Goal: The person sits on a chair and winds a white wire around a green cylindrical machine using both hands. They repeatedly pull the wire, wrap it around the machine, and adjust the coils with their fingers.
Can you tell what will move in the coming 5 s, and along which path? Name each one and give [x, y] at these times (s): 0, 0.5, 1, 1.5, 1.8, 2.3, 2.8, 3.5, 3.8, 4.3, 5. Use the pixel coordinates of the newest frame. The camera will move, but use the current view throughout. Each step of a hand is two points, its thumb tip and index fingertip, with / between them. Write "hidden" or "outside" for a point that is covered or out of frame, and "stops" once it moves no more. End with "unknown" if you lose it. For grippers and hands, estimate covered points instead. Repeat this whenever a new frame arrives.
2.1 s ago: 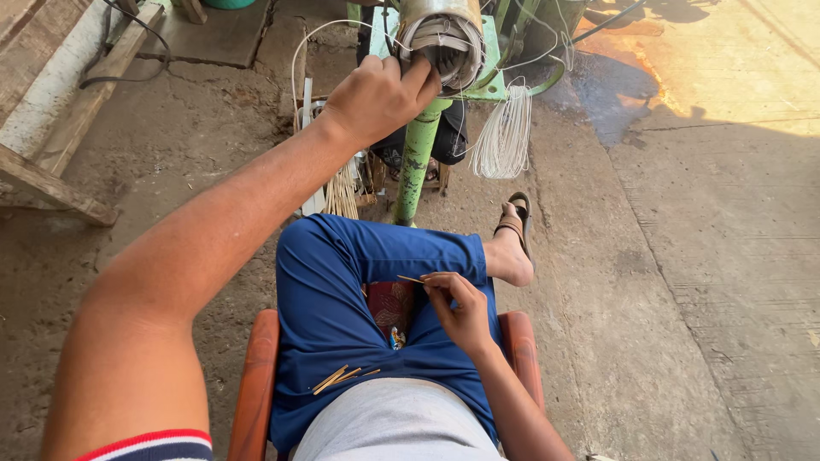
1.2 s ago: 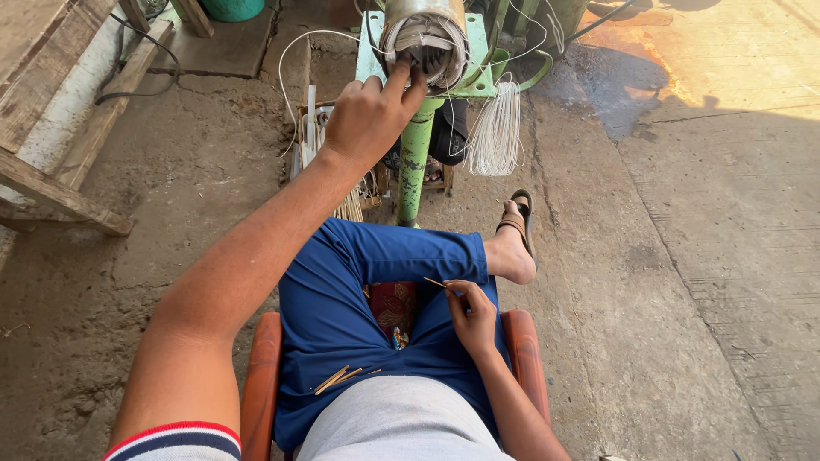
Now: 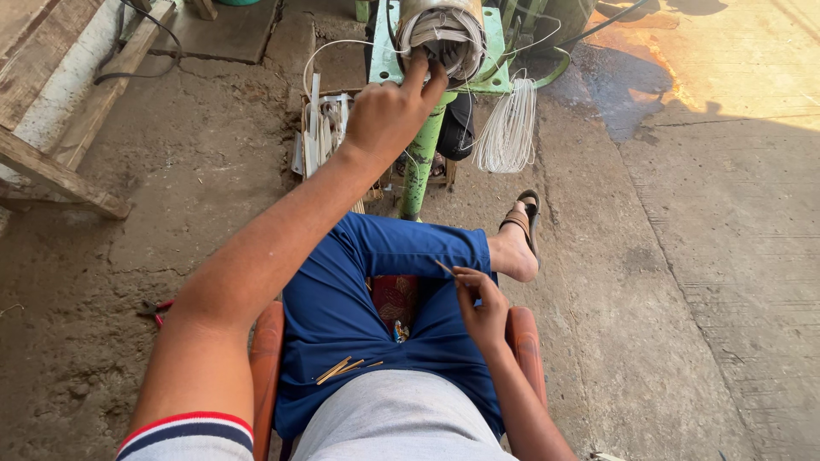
thin wooden stick: [445, 268] [471, 81] hidden hidden hidden hidden hidden hidden hidden hidden hidden
left hand: [417, 82]/[433, 65] [415, 93]/[437, 65] [417, 96]/[437, 61] [414, 104]/[427, 67] [405, 93]/[408, 73] [437, 5]/outside [422, 14]/outside [417, 20]/outside [417, 18]/outside [414, 16]/outside [416, 32]/outside
right hand: [460, 281]/[461, 277] [491, 108]/[497, 109] [446, 60]/[451, 56] [437, 60]/[442, 56] [423, 73]/[429, 70] [425, 60]/[434, 58] [421, 91]/[427, 58] [416, 89]/[431, 44] [417, 88]/[429, 47] [422, 86]/[428, 49] [438, 124]/[435, 73]

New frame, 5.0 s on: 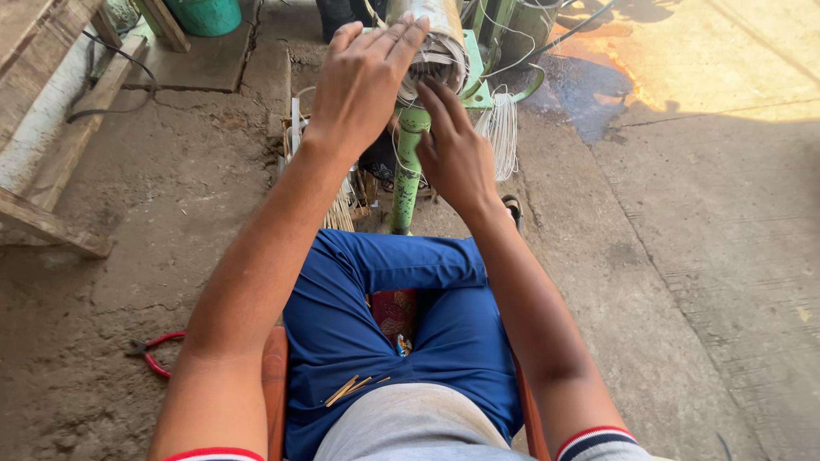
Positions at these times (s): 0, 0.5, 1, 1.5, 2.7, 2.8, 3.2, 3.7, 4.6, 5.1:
left hand: [399, 49]/[422, 14] [404, 114]/[415, 86] [405, 111]/[416, 79] [415, 101]/[412, 89] [418, 115]/[418, 90] [417, 112]/[416, 88] [415, 113]/[418, 91] [414, 115]/[421, 88] stops
right hand: [425, 134]/[421, 87] [441, 119]/[431, 88] [445, 111]/[440, 76] [431, 100]/[444, 88] [430, 114]/[434, 89] [430, 111]/[432, 86] [435, 106]/[433, 89] [435, 104]/[430, 81] [435, 109]/[435, 85] [428, 108]/[432, 84]

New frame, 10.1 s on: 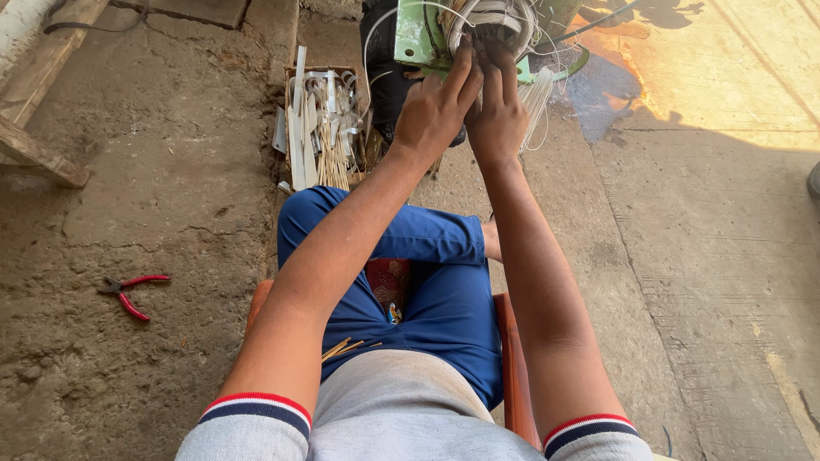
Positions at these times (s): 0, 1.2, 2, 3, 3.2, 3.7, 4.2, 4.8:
coil of white wire: [538, 99] [538, 99] [538, 99] [538, 99] [538, 99] [578, 79] [482, 225] [483, 208]
left hand: [454, 87]/[468, 63] [447, 90]/[469, 62] [453, 70]/[459, 61] [519, 178]/[512, 134] [549, 153]/[524, 104] [563, 71]/[582, 59] [496, 187]/[489, 213] [398, 204]/[446, 203]
right hand: [475, 79]/[482, 57] [474, 85]/[484, 56] [482, 66]/[490, 58] [477, 263]/[478, 254] [459, 270]/[458, 261] [448, 275]/[446, 265] [548, 251]/[535, 236] [565, 209]/[547, 210]

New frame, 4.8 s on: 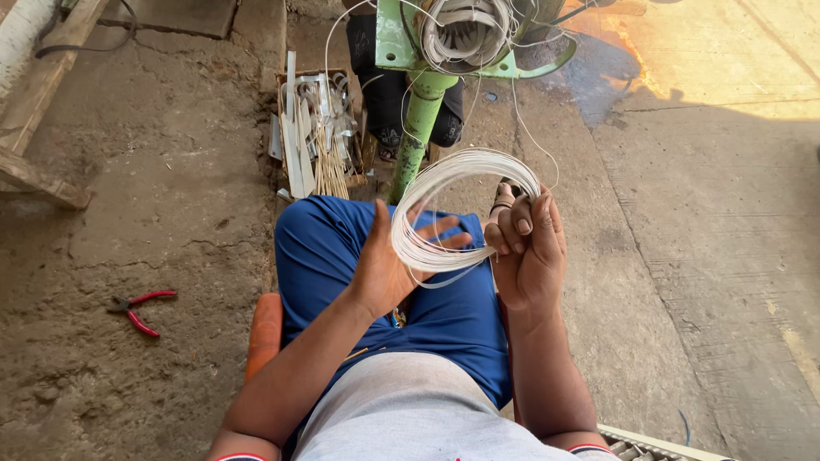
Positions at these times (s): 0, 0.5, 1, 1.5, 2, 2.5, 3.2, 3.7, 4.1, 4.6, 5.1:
coil of white wire: [461, 209] [443, 205] [445, 203] [435, 211] [411, 210] [420, 205] [436, 185] [436, 182] [442, 173] [453, 186] [445, 197]
left hand: [377, 210]/[429, 204] [376, 213]/[414, 193] [378, 206]/[404, 205] [384, 208]/[411, 213] [381, 209]/[413, 202] [382, 190]/[417, 192] [407, 185]/[430, 126] [401, 179]/[432, 121] [394, 151]/[421, 106] [405, 172]/[427, 116] [377, 182]/[399, 201]
right hand: [549, 202]/[531, 205] [537, 204]/[509, 190] [542, 203]/[520, 175] [497, 185]/[533, 147] [420, 169]/[403, 148] [427, 169]/[412, 144] [441, 164]/[437, 124] [427, 247]/[469, 149] [444, 227]/[456, 162] [426, 234]/[431, 222] [419, 248]/[425, 226]

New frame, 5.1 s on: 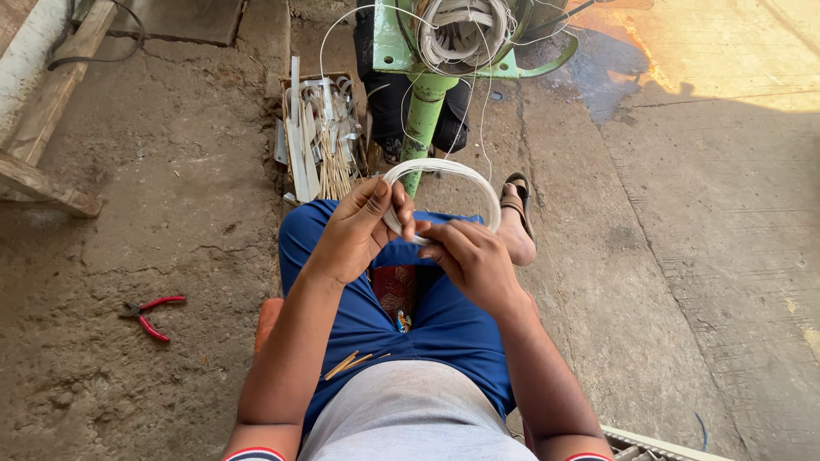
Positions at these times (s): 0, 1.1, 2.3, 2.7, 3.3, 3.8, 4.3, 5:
coil of white wire: [441, 202] [424, 200] [440, 185] [442, 178] [445, 193] [447, 203] stops
left hand: [377, 185]/[400, 203] [381, 173]/[412, 199] [416, 158]/[441, 112] [416, 148]/[441, 116] [408, 168]/[431, 124] [410, 177]/[432, 132] stops
right hand: [420, 251]/[426, 228] [428, 155]/[422, 143] [430, 243]/[472, 157] [456, 213]/[467, 162] [522, 219]/[527, 199] [469, 233]/[474, 231] stops

